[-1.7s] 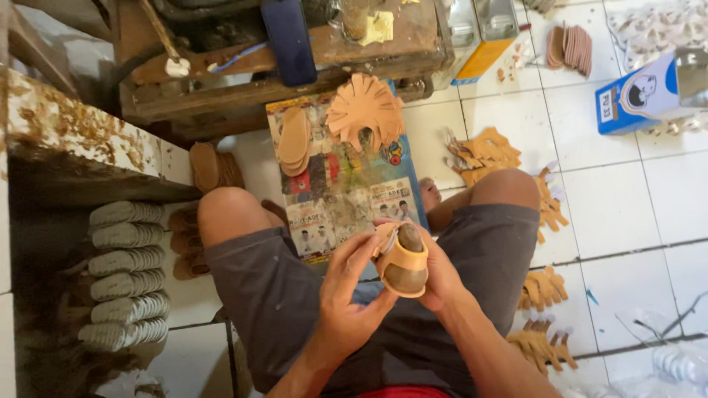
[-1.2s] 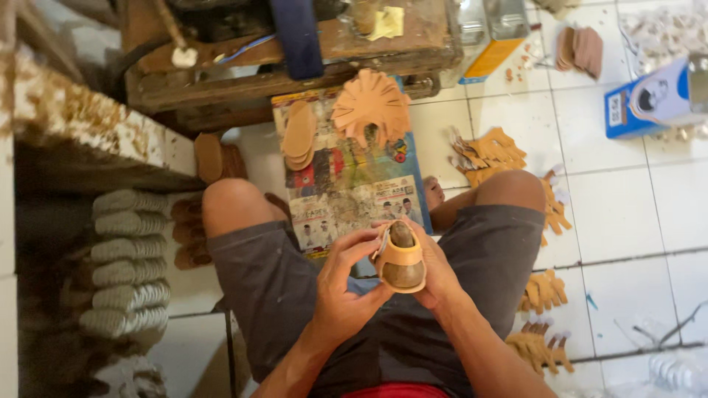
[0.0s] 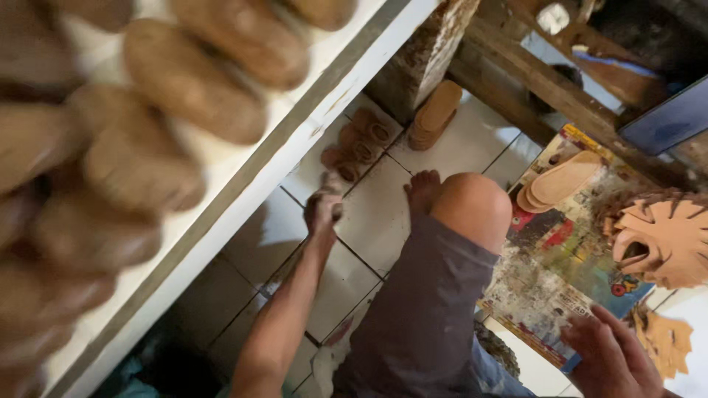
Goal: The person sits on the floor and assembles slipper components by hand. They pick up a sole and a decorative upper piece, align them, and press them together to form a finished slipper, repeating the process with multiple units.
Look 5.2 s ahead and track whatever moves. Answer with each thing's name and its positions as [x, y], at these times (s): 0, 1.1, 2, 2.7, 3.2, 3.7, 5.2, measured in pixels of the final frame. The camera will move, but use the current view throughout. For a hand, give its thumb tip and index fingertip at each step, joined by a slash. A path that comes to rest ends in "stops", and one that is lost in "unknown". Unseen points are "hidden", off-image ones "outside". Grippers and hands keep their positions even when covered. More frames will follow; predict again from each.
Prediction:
tan sandal on a wooden last: [330, 195] [321, 183] stops
wooden shoe last with markings: hidden outside [438, 377] [629, 338] [647, 318] [651, 322] outside
brown wooden shoe last: hidden outside [9, 158] [549, 273] stops
tan oval insole: [565, 178] [565, 178] [565, 178] [565, 178] [576, 173] [558, 178] [617, 290]
left hand: [341, 182]/[340, 183] [263, 275]/[276, 218] [30, 222]/[57, 136] [553, 256]/[540, 255] [608, 173]/[597, 153] [588, 174]/[579, 171] outside/[655, 317]
right hand: [604, 318]/[600, 297] [491, 256]/[500, 236] [426, 310]/[390, 278] [542, 289]/[587, 287] [547, 275]/[607, 262] [548, 281]/[609, 274] [573, 375]/[630, 380]

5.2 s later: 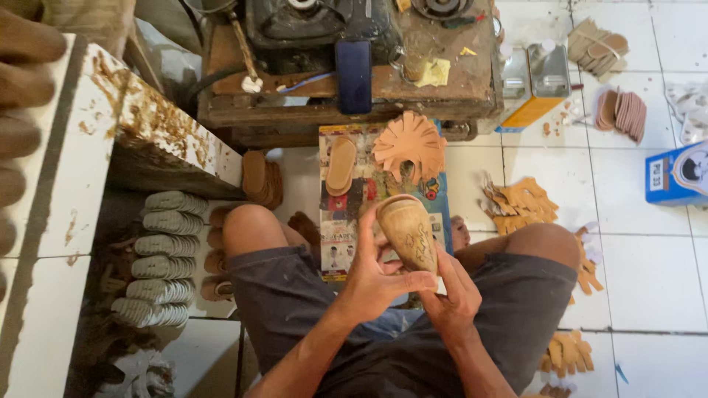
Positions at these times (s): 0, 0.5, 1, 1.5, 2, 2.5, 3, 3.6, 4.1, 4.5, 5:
wooden shoe last with markings: [408, 234] [365, 225] [416, 188] [414, 152] [414, 201] [428, 239] [412, 229] [408, 326] [401, 367] outside outside
tan oval insole: [396, 200] [354, 201] [369, 190] [385, 178] [403, 165] [414, 191] hidden hidden hidden hidden hidden
tan fan-shaped sandal upper: [409, 144] [409, 144] [399, 135] [503, 94] [469, 216] [483, 240] [479, 237] [402, 292] [397, 333] [387, 377] outside
left hand: [430, 280]/[392, 201] [376, 244]/[349, 198] [436, 215]/[422, 161] [437, 161]/[420, 115] [430, 241]/[389, 163] [448, 292]/[409, 194] [429, 266]/[385, 191] [416, 357]/[402, 265] outside/[417, 325] outside/[393, 345] outside/[376, 368]
right hand: [420, 273]/[437, 246] [408, 228]/[410, 196] [394, 138]/[391, 122] [507, 86]/[517, 76] [425, 253]/[449, 221] [438, 279]/[466, 250] [452, 273]/[470, 247] [412, 301]/[437, 253] [412, 332]/[410, 309] [399, 382]/[395, 352] outside/[386, 382]

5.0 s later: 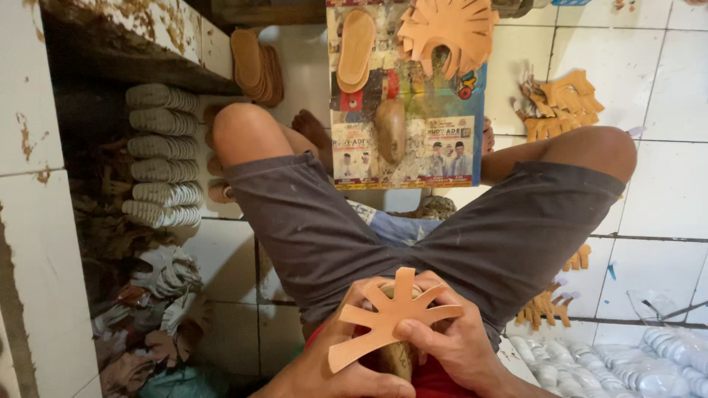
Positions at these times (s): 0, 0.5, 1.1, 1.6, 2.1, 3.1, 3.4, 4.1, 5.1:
wooden shoe last with markings: [395, 354] [400, 360] [399, 366] [399, 367] [399, 372] [358, 378] [359, 380] [352, 395] [408, 386]
tan oval insole: hidden hidden hidden hidden [389, 299] [342, 296] [341, 297] [334, 318] hidden
tan fan-shaped sandal upper: [394, 317] [403, 309] [401, 312] [399, 314] [398, 316] [354, 330] [348, 332] [336, 353] [421, 328]
left hand: [405, 393]/[396, 287] [391, 331]/[394, 299] [396, 341]/[393, 300] [395, 343]/[392, 303] [393, 345]/[390, 306] [336, 346]/[335, 301] [338, 347]/[336, 301] [324, 371]/[323, 313] [398, 360]/[400, 312]
right hand: [402, 324]/[402, 293] [407, 324]/[404, 297] [408, 327]/[402, 299] [409, 334]/[403, 305] [410, 339]/[398, 279] [412, 341]/[402, 347] [403, 333]/[394, 341] [379, 346]/[369, 327] [438, 353]/[415, 312]

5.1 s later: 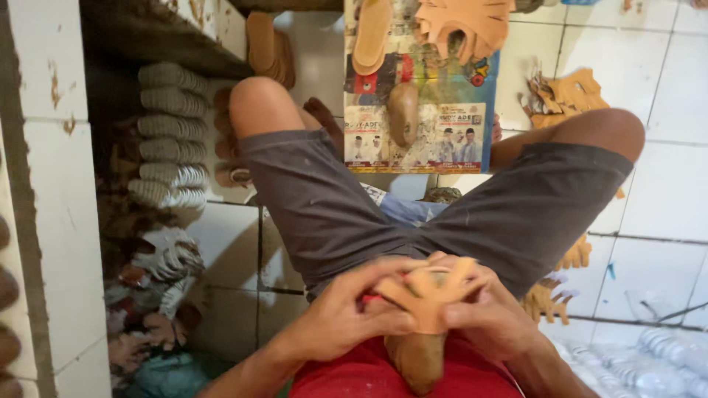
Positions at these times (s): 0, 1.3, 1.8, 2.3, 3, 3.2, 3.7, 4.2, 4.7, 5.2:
wooden shoe last with markings: [417, 352] [399, 339] [400, 342] [400, 342] [403, 335] [396, 325] [379, 286] [425, 318] [428, 328] [444, 368]
tan oval insole: hidden [407, 263] hidden hidden hidden hidden hidden [453, 255] [461, 276] [447, 366]
tan fan-shaped sandal upper: [431, 296] [406, 295] [408, 296] [407, 295] [412, 286] [405, 272] [382, 235] [447, 284] [452, 302] [521, 376]
left hand: [409, 324]/[411, 280] [374, 294]/[389, 290] [374, 299]/[390, 293] [372, 295]/[390, 290] [375, 289]/[390, 284] [371, 280]/[387, 271] [360, 245]/[378, 233] [407, 278]/[409, 284] [415, 290]/[417, 298] [415, 356]/[453, 336]
right hand: [448, 319]/[424, 284] [414, 306]/[407, 279] [411, 311]/[397, 285] [410, 307]/[396, 282] [417, 303]/[404, 259] [414, 280]/[400, 249] [385, 244]/[378, 219] [469, 286]/[444, 254] [475, 316]/[457, 276] [492, 382]/[472, 373]

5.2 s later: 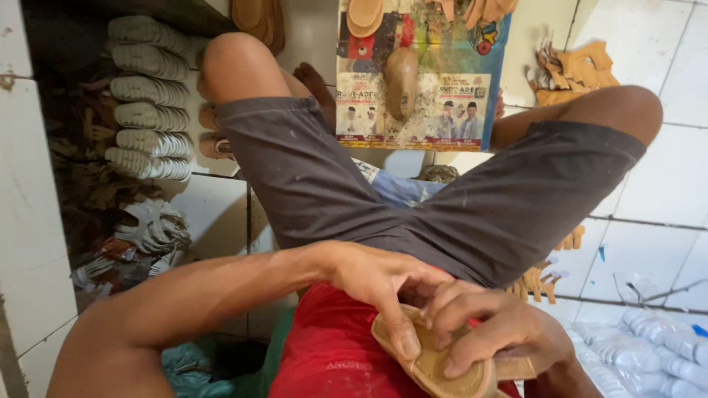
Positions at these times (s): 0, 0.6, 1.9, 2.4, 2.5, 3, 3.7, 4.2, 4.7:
wooden shoe last with markings: [431, 356] [393, 312] [394, 328] [396, 337] [401, 330] [393, 321] [376, 330] [388, 322] [388, 322]
tan oval insole: [435, 354] [389, 243] hidden hidden hidden [394, 260] [371, 267] [397, 259] [392, 258]
tan fan-shaped sandal upper: [511, 367] [399, 265] [408, 294] [412, 305] [416, 324] [401, 285] [375, 297] [393, 288] [389, 287]
left hand: [403, 343]/[442, 323] [397, 277]/[390, 246] [400, 306]/[397, 270] [400, 332]/[399, 289] [406, 348]/[404, 303] [395, 296]/[389, 248] [356, 299]/[358, 262] [385, 288]/[386, 254] [384, 289]/[385, 255]
right hand: [481, 372]/[460, 362] [399, 298]/[395, 209] [426, 267]/[428, 248] [438, 308]/[425, 289] [440, 339]/[428, 304] [476, 278]/[421, 245] [395, 272]/[380, 254] [439, 281]/[423, 246] [418, 251]/[413, 261]

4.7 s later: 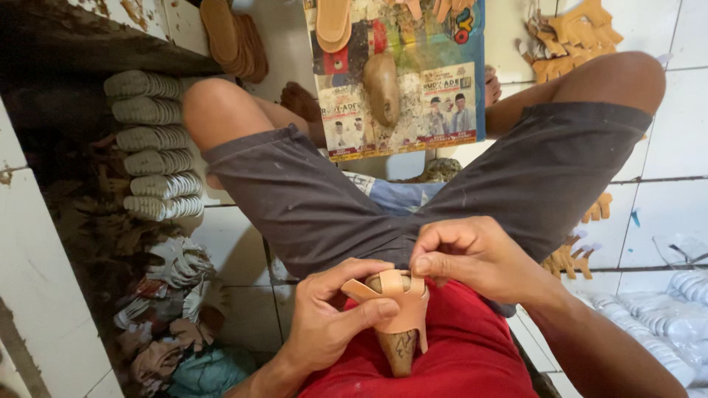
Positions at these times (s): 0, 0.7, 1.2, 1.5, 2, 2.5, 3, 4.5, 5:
wooden shoe last with markings: [398, 341] [409, 345] [420, 348] [425, 345] [411, 352] [414, 353] [427, 159] [410, 101] hidden
tan oval insole: [394, 274] [418, 280] [436, 285] hidden hidden hidden [428, 160] hidden hidden
tan fan-shaped sandal upper: [396, 304] [413, 298] [432, 312] [439, 314] [415, 320] [423, 326] [425, 117] [418, 82] hidden
left hand: [390, 308]/[388, 272] [420, 313]/[389, 231] [412, 285]/[419, 289] [424, 294]/[455, 224] [393, 293]/[399, 297] [413, 307]/[448, 271] [420, 195]/[411, 150] [417, 106]/[389, 62] unknown
right hand: [420, 263]/[418, 272] [452, 303]/[449, 201] [469, 318]/[461, 208] [473, 325]/[461, 211] [443, 330]/[448, 207] [450, 347]/[454, 218] [471, 182]/[425, 144] [586, 178]/[600, 177] [575, 225]/[594, 233]

